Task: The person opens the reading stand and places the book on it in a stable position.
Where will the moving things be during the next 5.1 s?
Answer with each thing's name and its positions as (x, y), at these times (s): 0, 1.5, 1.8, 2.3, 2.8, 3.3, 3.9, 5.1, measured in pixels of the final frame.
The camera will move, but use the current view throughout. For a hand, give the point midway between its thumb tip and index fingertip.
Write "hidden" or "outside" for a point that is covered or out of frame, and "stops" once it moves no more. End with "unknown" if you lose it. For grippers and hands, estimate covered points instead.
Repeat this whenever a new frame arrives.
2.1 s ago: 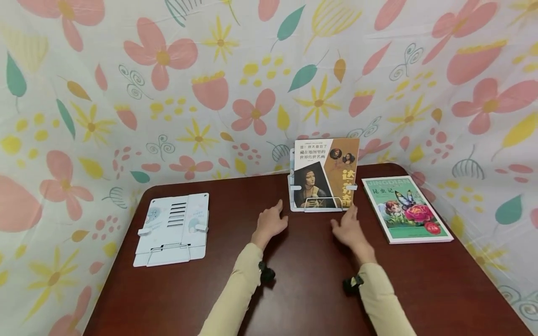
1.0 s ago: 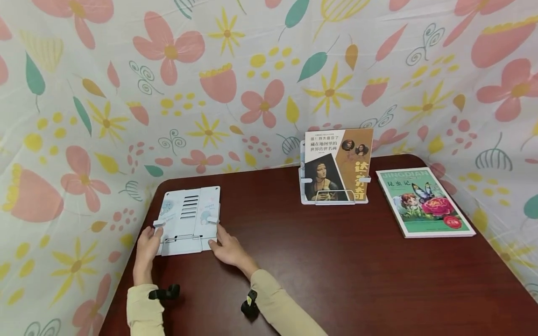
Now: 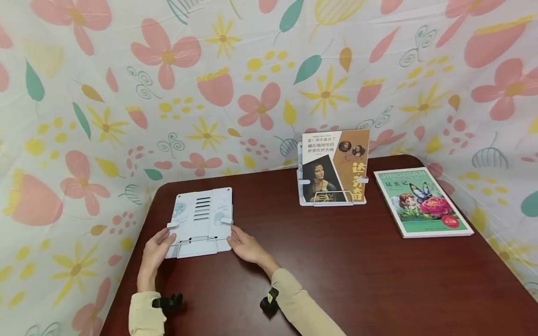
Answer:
pale blue folding reading stand: (201, 222) (240, 215) (248, 214) (260, 215) (267, 216) stops
left hand: (179, 232) (218, 226) (228, 226) (242, 227) (244, 224) (247, 211) stops
right hand: (238, 231) (282, 223) (292, 222) (305, 222) (314, 224) (296, 245) stops

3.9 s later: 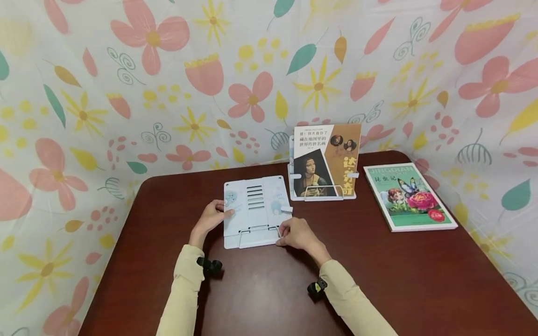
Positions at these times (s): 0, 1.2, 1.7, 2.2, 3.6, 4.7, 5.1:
pale blue folding reading stand: (256, 212) (256, 212) (256, 212) (257, 214) (253, 213) (256, 227) (256, 226)
left hand: (237, 208) (238, 210) (237, 211) (236, 208) (218, 192) (215, 229) (214, 230)
right hand: (288, 242) (288, 244) (286, 245) (303, 214) (302, 184) (309, 217) (310, 218)

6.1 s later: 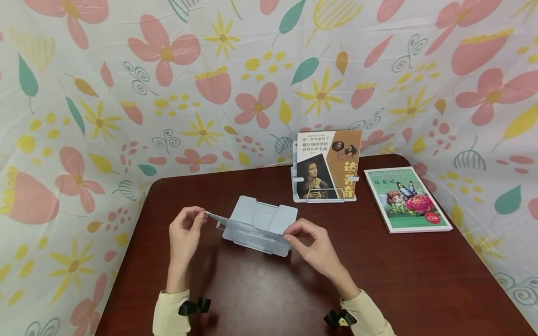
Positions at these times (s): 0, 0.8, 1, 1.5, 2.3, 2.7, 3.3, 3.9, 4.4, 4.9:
pale blue folding reading stand: (256, 231) (248, 234) (250, 233) (250, 226) (252, 223) (255, 223) (271, 228) (270, 225) stops
left hand: (213, 212) (233, 214) (233, 212) (236, 205) (243, 196) (254, 195) (287, 196) (272, 192) (271, 180) (280, 176)
right hand: (292, 237) (292, 233) (292, 237) (294, 232) (292, 238) (293, 235) (294, 235) (288, 252) (285, 252) (284, 249)

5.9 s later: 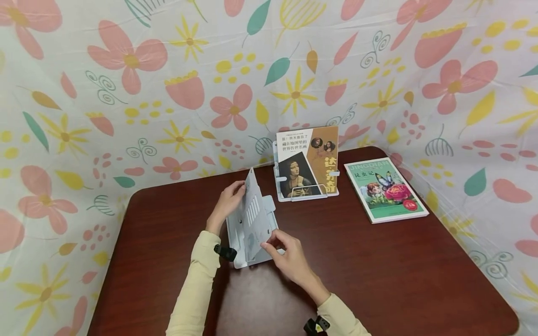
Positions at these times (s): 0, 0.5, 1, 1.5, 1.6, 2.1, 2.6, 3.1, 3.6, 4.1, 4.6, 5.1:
pale blue folding reading stand: (251, 223) (250, 220) (250, 218) (250, 217) (250, 217) (250, 213) (250, 212) (246, 215) (241, 219) stops
green book with butterfly cover: (384, 189) (384, 189) (384, 189) (384, 189) (384, 189) (384, 189) (384, 189) (384, 189) (384, 189) (380, 191) (371, 205) (357, 196)
left hand: (254, 183) (246, 185) (238, 189) (233, 193) (232, 193) (228, 198) (225, 207) (220, 218) (301, 222) (371, 214) (349, 207) (334, 189)
right hand: (273, 247) (279, 240) (285, 230) (290, 220) (291, 218) (294, 207) (292, 197) (287, 194) (389, 190) (420, 213) (401, 234) (362, 228)

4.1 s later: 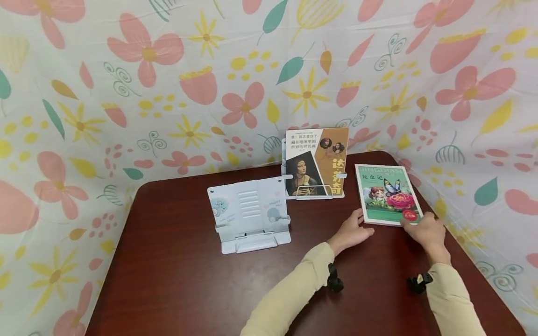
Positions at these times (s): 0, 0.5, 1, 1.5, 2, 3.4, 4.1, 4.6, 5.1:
pale blue folding reading stand: (250, 214) (250, 214) (250, 214) (250, 214) (250, 214) (250, 224) (251, 222) (246, 212) (245, 199)
green book with butterfly cover: (388, 195) (378, 208) (363, 199) (316, 171) (275, 168) (250, 204) (251, 203) (246, 192) (245, 180)
left hand: (377, 217) (355, 210) (341, 191) (294, 165) (252, 174) (225, 227) (229, 236) (227, 225) (227, 211)
right hand: (427, 220) (407, 240) (368, 231) (327, 196) (302, 190) (298, 219) (296, 224) (291, 214) (288, 202)

